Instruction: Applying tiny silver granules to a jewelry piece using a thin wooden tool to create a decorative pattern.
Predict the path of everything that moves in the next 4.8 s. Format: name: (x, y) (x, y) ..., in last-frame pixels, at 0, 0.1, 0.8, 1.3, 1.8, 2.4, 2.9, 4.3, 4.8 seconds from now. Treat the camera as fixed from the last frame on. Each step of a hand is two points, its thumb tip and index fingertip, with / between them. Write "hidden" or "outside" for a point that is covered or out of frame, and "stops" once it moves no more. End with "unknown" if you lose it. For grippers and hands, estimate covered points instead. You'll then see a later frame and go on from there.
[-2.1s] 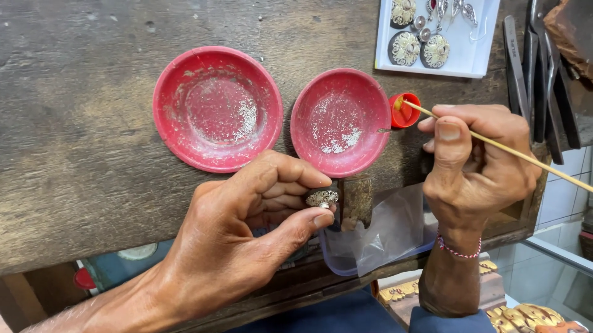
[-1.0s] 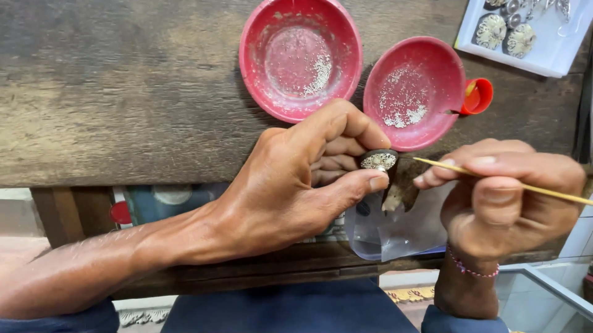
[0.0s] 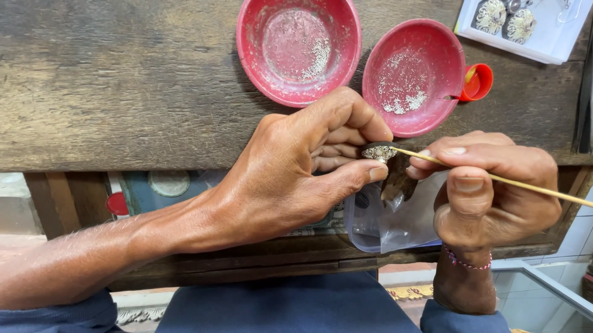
thin wooden stick: (495, 178) (494, 176) (490, 168) (489, 167) (591, 136) (578, 122) (577, 122) (491, 160) (495, 158)
right hand: (470, 161)/(453, 153) (467, 161)/(451, 153) (473, 157)/(456, 152) (477, 154)/(463, 151) (567, 104)/(537, 101) (540, 91)/(530, 95) (550, 92)/(539, 92) (475, 151)/(461, 146) (484, 146)/(462, 145)

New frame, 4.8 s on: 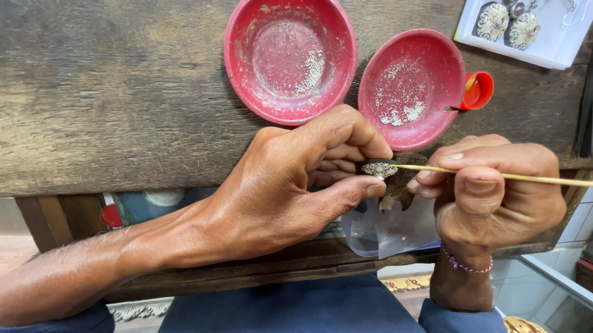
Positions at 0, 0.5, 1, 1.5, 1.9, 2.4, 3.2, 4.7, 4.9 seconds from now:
thin wooden stick: (495, 175) (517, 155) (508, 157) (509, 165) (508, 162) (502, 162) stops
domed silver filigree jewelry piece: (379, 169) (381, 162) stops
left hand: (378, 190)/(381, 158) (380, 178)/(385, 150) stops
right hand: (484, 164)/(461, 157) (500, 135)/(481, 135) (484, 141)/(469, 134) (468, 139)/(472, 138) (463, 139)/(465, 135) (452, 139)/(457, 133) (455, 136)/(455, 132) stops

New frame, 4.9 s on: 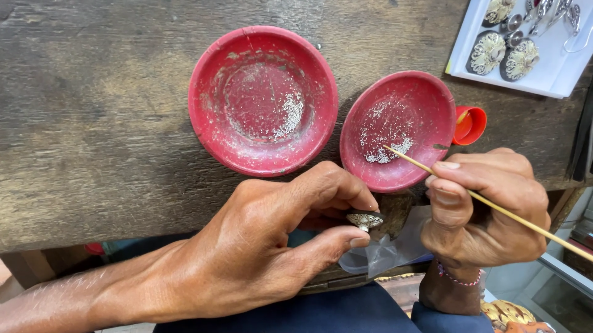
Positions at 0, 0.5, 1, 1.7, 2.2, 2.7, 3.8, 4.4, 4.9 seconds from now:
thin wooden stick: (490, 204) (488, 205) (488, 206) (485, 204) (504, 218) (499, 258) (489, 274) stops
left hand: (360, 239)/(369, 207) (360, 240)/(368, 211) (360, 240)/(367, 209) (359, 241)/(367, 212) (364, 243)/(367, 208) (363, 243)/(357, 213) (362, 246)/(358, 220) stops
right hand: (445, 177)/(445, 168) (442, 180)/(442, 170) (439, 181)/(440, 172) (436, 179)/(439, 171) (466, 196)/(457, 183) (486, 252)/(491, 230) (446, 248)/(447, 228) stops

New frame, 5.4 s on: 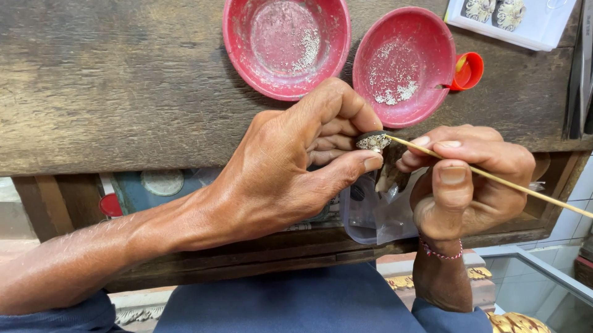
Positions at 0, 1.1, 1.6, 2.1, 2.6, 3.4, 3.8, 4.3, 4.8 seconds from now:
thin wooden stick: (492, 177) (484, 172) (485, 170) (485, 169) (485, 169) (539, 130) outside (591, 97) (582, 100)
domed silver filigree jewelry piece: (373, 142) (372, 142) (373, 141) (374, 141) (374, 140) (373, 140) (379, 140) (383, 139) (385, 138)
left hand: (374, 164)/(370, 130) (375, 162)/(368, 130) (376, 162)/(369, 129) (376, 161)/(371, 130) (375, 161)/(369, 129) (373, 162)/(368, 131) (381, 165)/(377, 132) (378, 162)/(381, 128) (379, 164)/(386, 126)
right hand: (453, 156)/(449, 148) (454, 156)/(447, 147) (457, 155)/(449, 148) (458, 154)/(449, 146) (460, 155)/(452, 149) (580, 160)/(560, 121) outside (547, 68)/(541, 74) (533, 71)/(530, 74)

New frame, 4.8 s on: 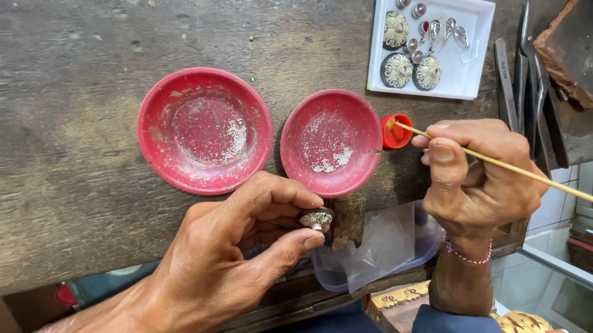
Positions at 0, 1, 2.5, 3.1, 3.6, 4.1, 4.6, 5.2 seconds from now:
thin wooden stick: (495, 161) (456, 189) (422, 218) (419, 208) (434, 174) (436, 173) (433, 184) (400, 215)
domed silver filigree jewelry piece: (317, 218) (311, 226) (311, 229) (314, 232) (314, 229) (308, 222) (304, 219) (301, 218)
left hand: (315, 245)/(316, 208) (315, 244)/(316, 211) (313, 246)/(314, 216) (318, 250)/(324, 219) (314, 249)/(321, 216) (308, 243)/(313, 208) (304, 238)/(310, 204) (299, 237)/(306, 205)
right hand: (447, 136)/(449, 133) (470, 201)/(454, 176) (400, 217)/(390, 201) (405, 204)/(394, 197) (425, 165)/(417, 153) (417, 166)/(411, 156) (403, 171)/(397, 161) (368, 184)/(357, 164)

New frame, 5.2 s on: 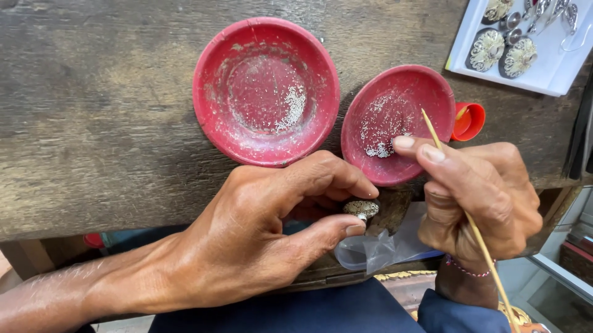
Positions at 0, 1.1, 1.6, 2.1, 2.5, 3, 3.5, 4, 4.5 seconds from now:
thin wooden stick: (470, 220) (501, 190) (496, 193) (495, 193) (493, 192) (488, 190) (497, 191) (506, 201) (501, 211)
left hand: (357, 227)/(370, 195) (360, 229)/(373, 193) (359, 228)/(373, 192) (360, 226)/(374, 191) (360, 226)/(374, 191) (360, 227)/(372, 193) (362, 230)/(374, 193) (361, 231)/(369, 197) (359, 234)/(363, 205)
right hand: (438, 181)/(426, 156) (475, 173)/(464, 162) (462, 172)/(455, 162) (456, 170)/(457, 161) (451, 171)/(456, 161) (451, 169)/(456, 162) (457, 171)/(458, 161) (503, 199)/(484, 175) (495, 212)/(473, 187)

